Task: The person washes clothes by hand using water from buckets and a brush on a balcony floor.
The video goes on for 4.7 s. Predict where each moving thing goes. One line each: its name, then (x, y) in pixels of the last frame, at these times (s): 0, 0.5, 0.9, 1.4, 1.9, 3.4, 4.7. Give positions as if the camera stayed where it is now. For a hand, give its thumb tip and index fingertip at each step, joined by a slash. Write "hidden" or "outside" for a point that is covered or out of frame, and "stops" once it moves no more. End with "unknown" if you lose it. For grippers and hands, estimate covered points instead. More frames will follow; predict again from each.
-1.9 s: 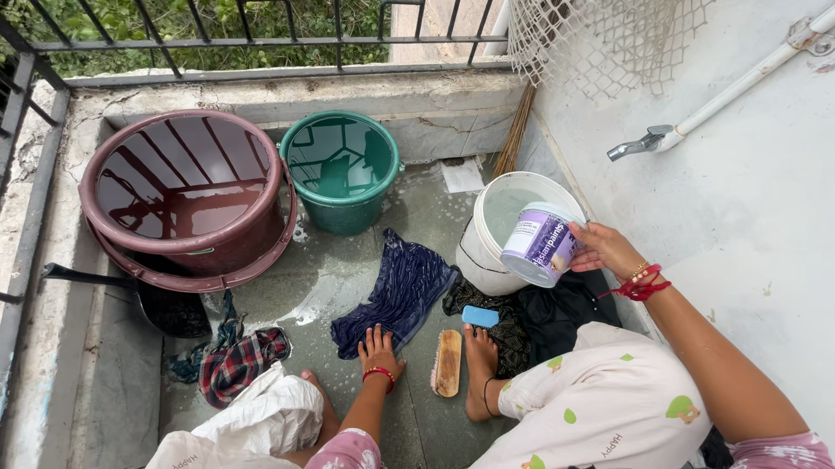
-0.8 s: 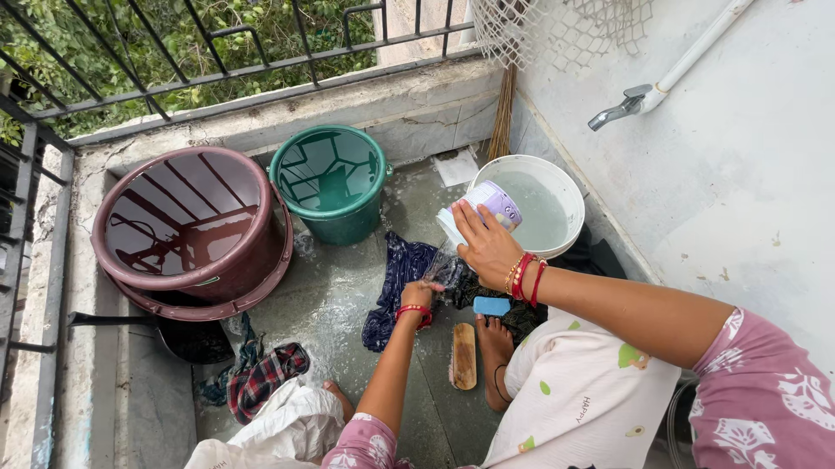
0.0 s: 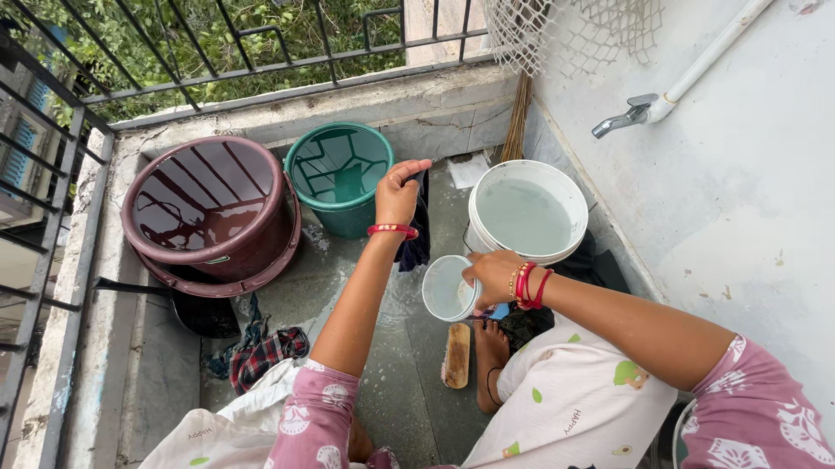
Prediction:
small purple and white plastic tub: (454, 288) (538, 196) (510, 191) (473, 188) (531, 191) (519, 130) (519, 130)
small navy blue garment: (415, 232) (417, 265) (414, 282) (415, 283) (420, 232) (516, 249) (524, 253)
left hand: (410, 185)/(425, 165) (407, 234)/(416, 228) (387, 265)/(393, 256) (425, 245)/(417, 248) (419, 189)/(432, 181) (499, 229)/(496, 228) (505, 233)/(502, 231)
right hand: (481, 314)/(473, 285) (513, 212)/(517, 197) (515, 226)/(522, 205) (473, 228)/(469, 217) (487, 217)/(488, 188) (515, 242)/(513, 238) (520, 238)/(514, 237)

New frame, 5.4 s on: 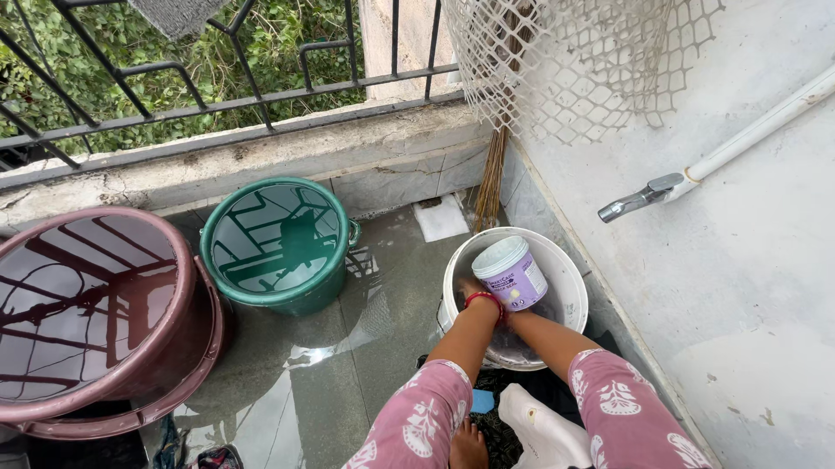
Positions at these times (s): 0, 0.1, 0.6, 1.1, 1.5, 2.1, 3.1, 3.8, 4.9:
small purple and white plastic tub: (510, 272) (510, 272) (510, 272) (510, 272) (510, 272) (510, 272) (525, 291) (444, 205) (229, 208)
small navy blue garment: (511, 341) (509, 336) (510, 329) (575, 305) (499, 334) (500, 332) hidden (474, 311) (493, 292)
left hand: (488, 312)/(485, 305) (488, 314)/(485, 306) (491, 319)/(490, 311) (519, 305)/(532, 284) (485, 320)/(480, 314) (487, 307)/(481, 305) (499, 296)/(513, 287) (424, 237)/(426, 224) (483, 299)/(480, 254)
right hand: (494, 326)/(484, 323) (496, 325)/(484, 323) (519, 330)/(502, 327) (646, 313)/(596, 263) (510, 323)/(488, 311) (484, 328)/(475, 319) (479, 335)/(471, 328) (483, 339)/(481, 335) (486, 291)/(487, 287)

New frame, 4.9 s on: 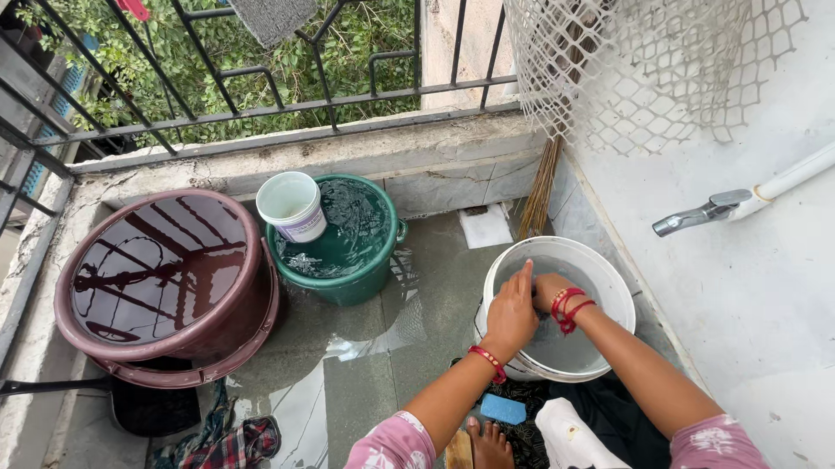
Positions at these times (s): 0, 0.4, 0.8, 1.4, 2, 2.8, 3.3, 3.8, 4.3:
small navy blue garment: (538, 302) (557, 286) (585, 263) (552, 267) (567, 300) outside stops
wooden scrub brush: (458, 451) (458, 451) (458, 451) (458, 451) (458, 451) (458, 451) (458, 451) outside outside
left hand: (527, 308)/(527, 262) (527, 305)/(528, 266) (540, 287)/(548, 258) (527, 247)/(552, 252) (540, 257)/(554, 260) (356, 369)/(362, 362) (329, 433)/(327, 433) (274, 450)/(254, 444) (357, 443)/(341, 415)
right hand: (530, 301)/(531, 298) (530, 311)/(531, 309) (642, 227)/(630, 224) (529, 273)/(556, 260) (566, 270)/(569, 276) outside outside outside/(462, 448) outside

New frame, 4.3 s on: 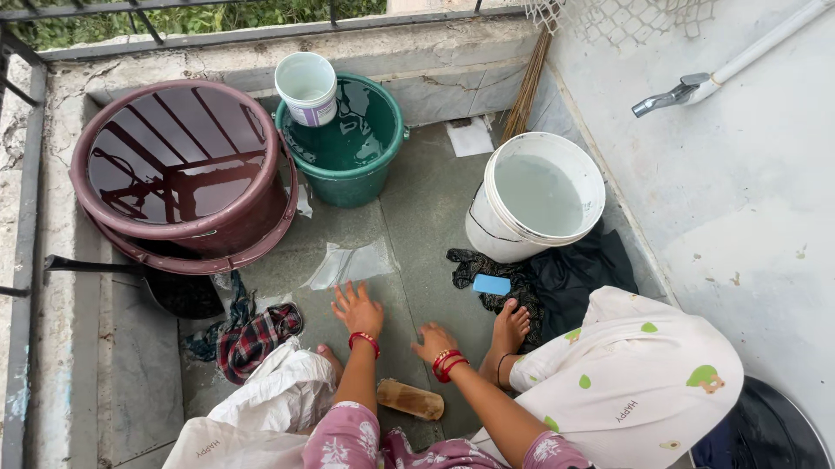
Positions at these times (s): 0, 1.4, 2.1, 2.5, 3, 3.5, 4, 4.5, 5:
large dark green garment: (578, 276) (578, 277) (426, 285) (360, 250) (391, 274) (385, 275) (386, 271) (408, 268) (396, 272)
left hand: (374, 303)/(358, 282) (413, 305)/(404, 289) (356, 251)/(361, 237) (270, 234)/(268, 210) (290, 257)/(259, 267) (367, 320)/(345, 315) (284, 216)/(288, 228) (309, 207)/(304, 207) (361, 289)/(331, 288)
right hand: (413, 346)/(421, 332) (541, 289)/(555, 282) (475, 297)/(495, 272) (470, 262)/(464, 257) (481, 222)/(498, 209) (395, 349)/(407, 340) (459, 246)/(463, 238) (515, 223)/(515, 226) (466, 259)/(469, 266)

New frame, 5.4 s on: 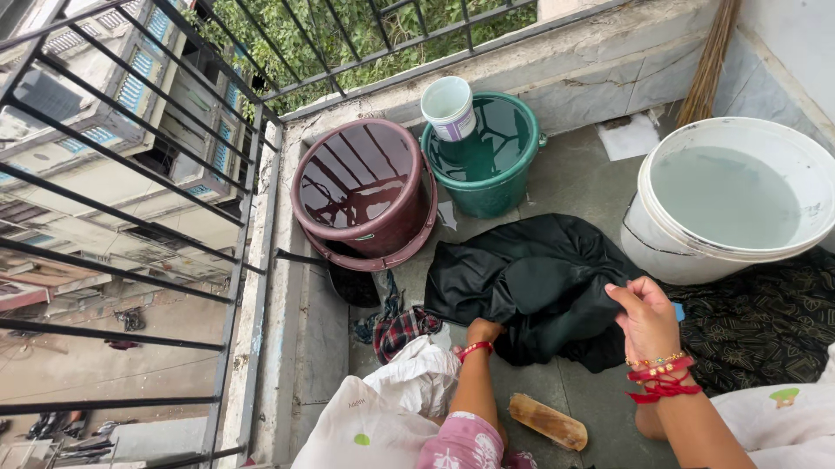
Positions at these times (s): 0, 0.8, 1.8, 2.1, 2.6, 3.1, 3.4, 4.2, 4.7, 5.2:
large dark green garment: (535, 289) (527, 297) (525, 303) (514, 290) (491, 98) (460, 56) (460, 90) (506, 255) (502, 267) (505, 287)
left hand: (508, 327)/(492, 326) (500, 279)/(502, 249) (421, 266)/(421, 266) (424, 220)/(415, 207) outside unknown
right hand: (613, 289)/(630, 297) (627, 301)/(630, 300) (687, 316)/(680, 297) (623, 233)/(635, 218) outside outside outside (698, 232)/(691, 221) (647, 213)/(644, 207) (664, 259)/(655, 259)

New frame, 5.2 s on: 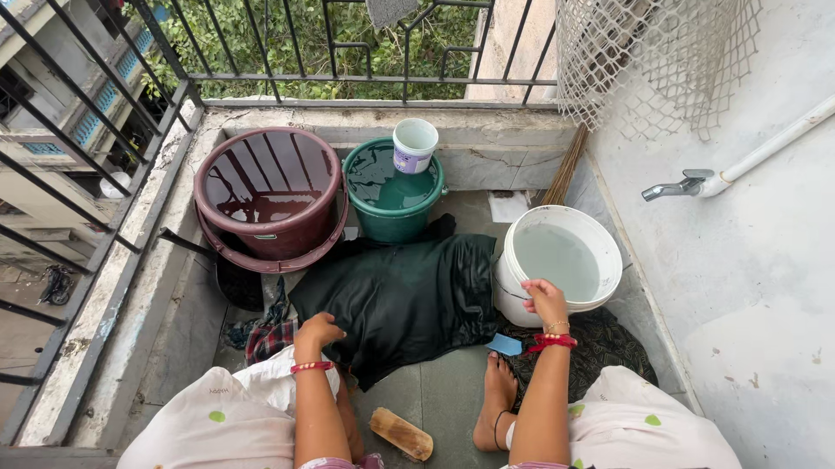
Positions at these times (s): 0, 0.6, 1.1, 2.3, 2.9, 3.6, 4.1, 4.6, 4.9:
small purple and white plastic tub: (414, 145) (414, 145) (431, 125) (503, 239) (574, 245) (570, 278) stops
blue soap bar: (504, 344) (504, 344) (504, 344) (504, 344) (504, 344) (498, 339) (459, 308) (414, 304) (406, 297)
left hand: (343, 333)/(332, 317) (401, 358)/(368, 323) (403, 353)/(369, 327) (415, 298)/(423, 295) (408, 353)/(393, 323) (411, 357)/(370, 326) (421, 375)/(386, 336) (372, 348)/(350, 332) (372, 343)/(352, 328)
right hand: (529, 289)/(522, 288) (426, 171)/(436, 166) (442, 134)/(447, 139) (519, 233)/(529, 239) (574, 241)/(577, 250) (497, 339)/(502, 321) (456, 315)/(456, 304) (403, 296)/(419, 281) (395, 278)/(400, 263)

